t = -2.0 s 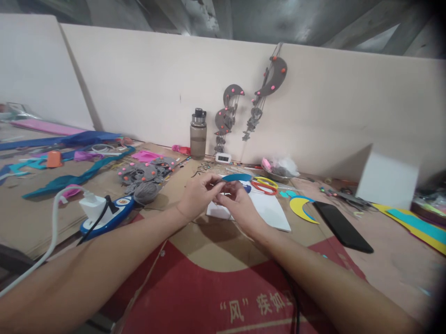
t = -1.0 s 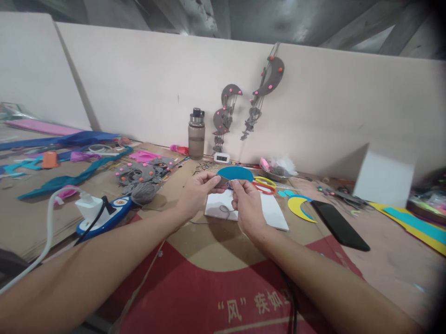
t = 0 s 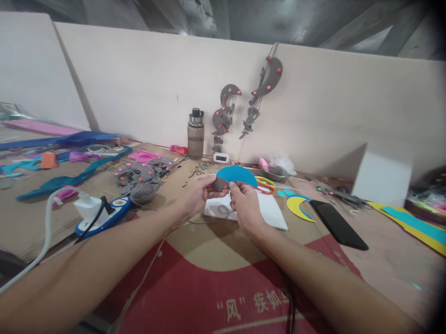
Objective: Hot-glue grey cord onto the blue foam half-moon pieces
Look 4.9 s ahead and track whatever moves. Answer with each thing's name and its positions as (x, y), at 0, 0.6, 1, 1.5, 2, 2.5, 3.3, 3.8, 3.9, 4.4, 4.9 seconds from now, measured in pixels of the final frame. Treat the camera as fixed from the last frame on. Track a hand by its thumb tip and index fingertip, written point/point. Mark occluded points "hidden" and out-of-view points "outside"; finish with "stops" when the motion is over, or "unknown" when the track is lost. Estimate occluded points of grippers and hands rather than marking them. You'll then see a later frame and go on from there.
blue foam crescent with grey cord wrapping: (235, 174) (234, 175) (222, 175) (218, 171) (221, 170) (219, 171) (219, 171) (218, 170) (216, 169) (211, 163) (206, 160)
blue hot glue gun: (245, 187) (245, 187) (245, 187) (245, 187) (245, 187) (245, 187) (245, 187) (245, 187) (245, 187) (245, 187) (233, 187)
left hand: (218, 177)/(223, 182) (222, 179)/(220, 187) (229, 196)/(230, 194) (225, 186)/(226, 186) (225, 185)/(224, 190) (226, 186)/(224, 190) (226, 184)/(222, 189) (224, 182)/(220, 186) (222, 180)/(219, 185) (218, 175)/(217, 179) (212, 171)/(212, 175)
right hand: (231, 182)/(227, 188) (227, 184)/(225, 190) (226, 187)/(225, 191) (228, 186)/(230, 184) (229, 186)/(228, 189) (229, 187)/(228, 189) (229, 187)/(229, 190) (226, 190)/(227, 194) (226, 190)/(227, 194) (228, 186)/(226, 191) (238, 197)/(238, 189)

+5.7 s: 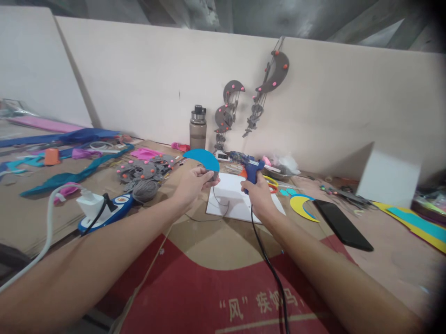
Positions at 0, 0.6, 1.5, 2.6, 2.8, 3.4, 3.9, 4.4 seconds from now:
blue foam crescent with grey cord wrapping: (207, 160) (202, 156) (203, 155) stops
blue hot glue gun: (248, 165) (236, 170) (233, 174) (234, 174) (235, 174) (236, 174) (238, 173) (236, 178)
left hand: (215, 172)/(213, 175) (214, 171)/(208, 171) (213, 172)/(206, 172) (213, 169)/(206, 171) stops
right hand: (244, 182)/(245, 175) (232, 184)/(230, 179) (229, 186)/(230, 179) (230, 186)/(231, 177) (231, 186)/(231, 178) stops

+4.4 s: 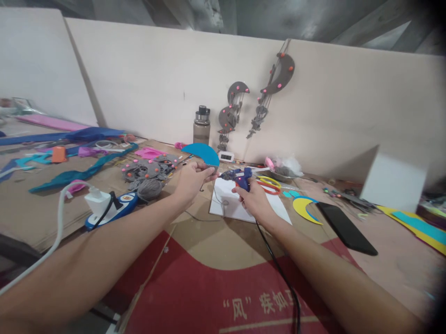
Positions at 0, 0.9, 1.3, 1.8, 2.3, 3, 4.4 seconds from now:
blue foam crescent with grey cord wrapping: (206, 153) (216, 161) (220, 170) (223, 169) (224, 167) (225, 166) (228, 165)
blue hot glue gun: (240, 178) (236, 186) (254, 187) stops
loose grey cord: (224, 203) (225, 204) (224, 203) (225, 203) (234, 207) (237, 208) (239, 210)
left hand: (216, 168)/(208, 169) (226, 175)/(216, 175) (232, 182)/(221, 182) (234, 182)/(223, 183) (232, 181)/(220, 180) (231, 180)/(221, 181) (227, 176)/(226, 179)

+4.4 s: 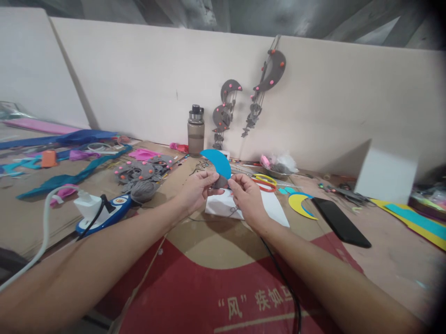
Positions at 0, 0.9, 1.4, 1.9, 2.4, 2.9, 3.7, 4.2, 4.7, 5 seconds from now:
loose grey cord: (233, 209) (233, 209) (234, 210) (231, 209) (218, 212) (205, 218) stops
left hand: (221, 175)/(220, 178) (220, 176)/(219, 178) (222, 175)/(222, 179) (223, 177)/(223, 181) (223, 181)/(222, 188) (224, 182)/(224, 193) (228, 189)/(218, 197) (227, 189)/(218, 198) (228, 188)/(219, 196) (227, 189)/(220, 200)

